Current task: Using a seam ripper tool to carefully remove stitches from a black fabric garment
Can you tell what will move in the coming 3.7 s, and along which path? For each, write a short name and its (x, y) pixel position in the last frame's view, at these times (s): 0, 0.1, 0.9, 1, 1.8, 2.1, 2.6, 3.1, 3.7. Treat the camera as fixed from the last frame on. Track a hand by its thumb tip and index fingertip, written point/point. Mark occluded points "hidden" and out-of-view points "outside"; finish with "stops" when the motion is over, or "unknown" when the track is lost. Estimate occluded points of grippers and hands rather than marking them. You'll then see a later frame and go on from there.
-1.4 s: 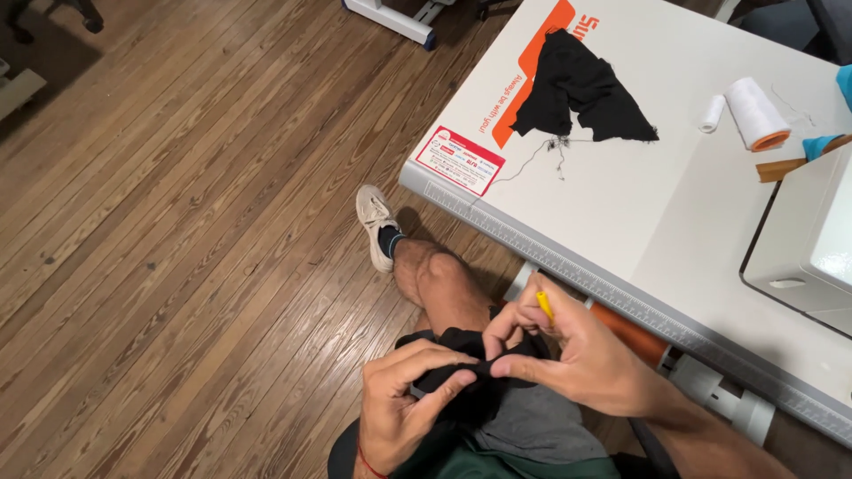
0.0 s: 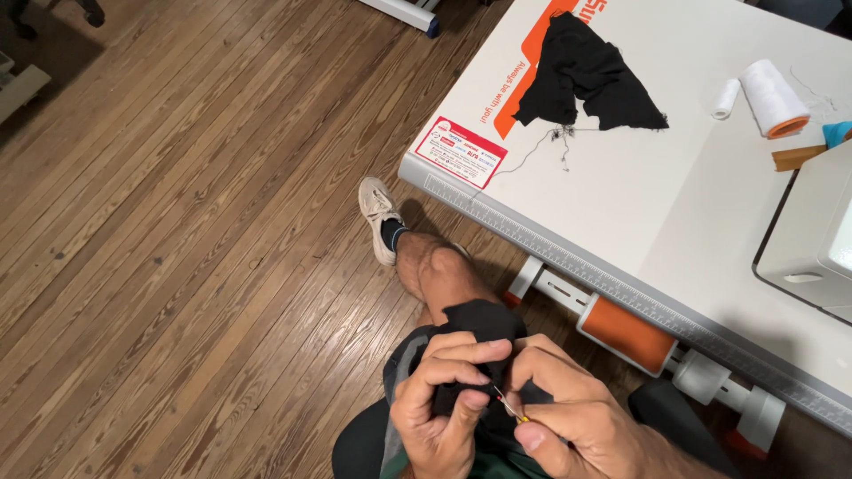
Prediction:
black fabric garment: (477, 349) (477, 349) (476, 345) (476, 344) (474, 341) (474, 332) (484, 353) (506, 354) (495, 326)
yellow seam ripper: (522, 418) (522, 418) (517, 406) (516, 407) (505, 393) (508, 374) (586, 329) (646, 266) (615, 280)
left hand: (478, 392)/(483, 382) (478, 391)/(483, 380) (475, 380)/(481, 372) (471, 379)/(478, 369) (480, 384)/(483, 377) (463, 363)/(469, 356) (482, 353)/(489, 348) (429, 342)/(442, 337) (544, 336)/(535, 326)
right hand: (528, 430)/(531, 435) (527, 428)/(532, 435) (530, 411)/(547, 453) (530, 411)/(544, 452) (518, 395)/(541, 444) (526, 381)/(543, 429) (505, 366)/(556, 339) (583, 301)/(628, 291) (546, 322)/(598, 305)

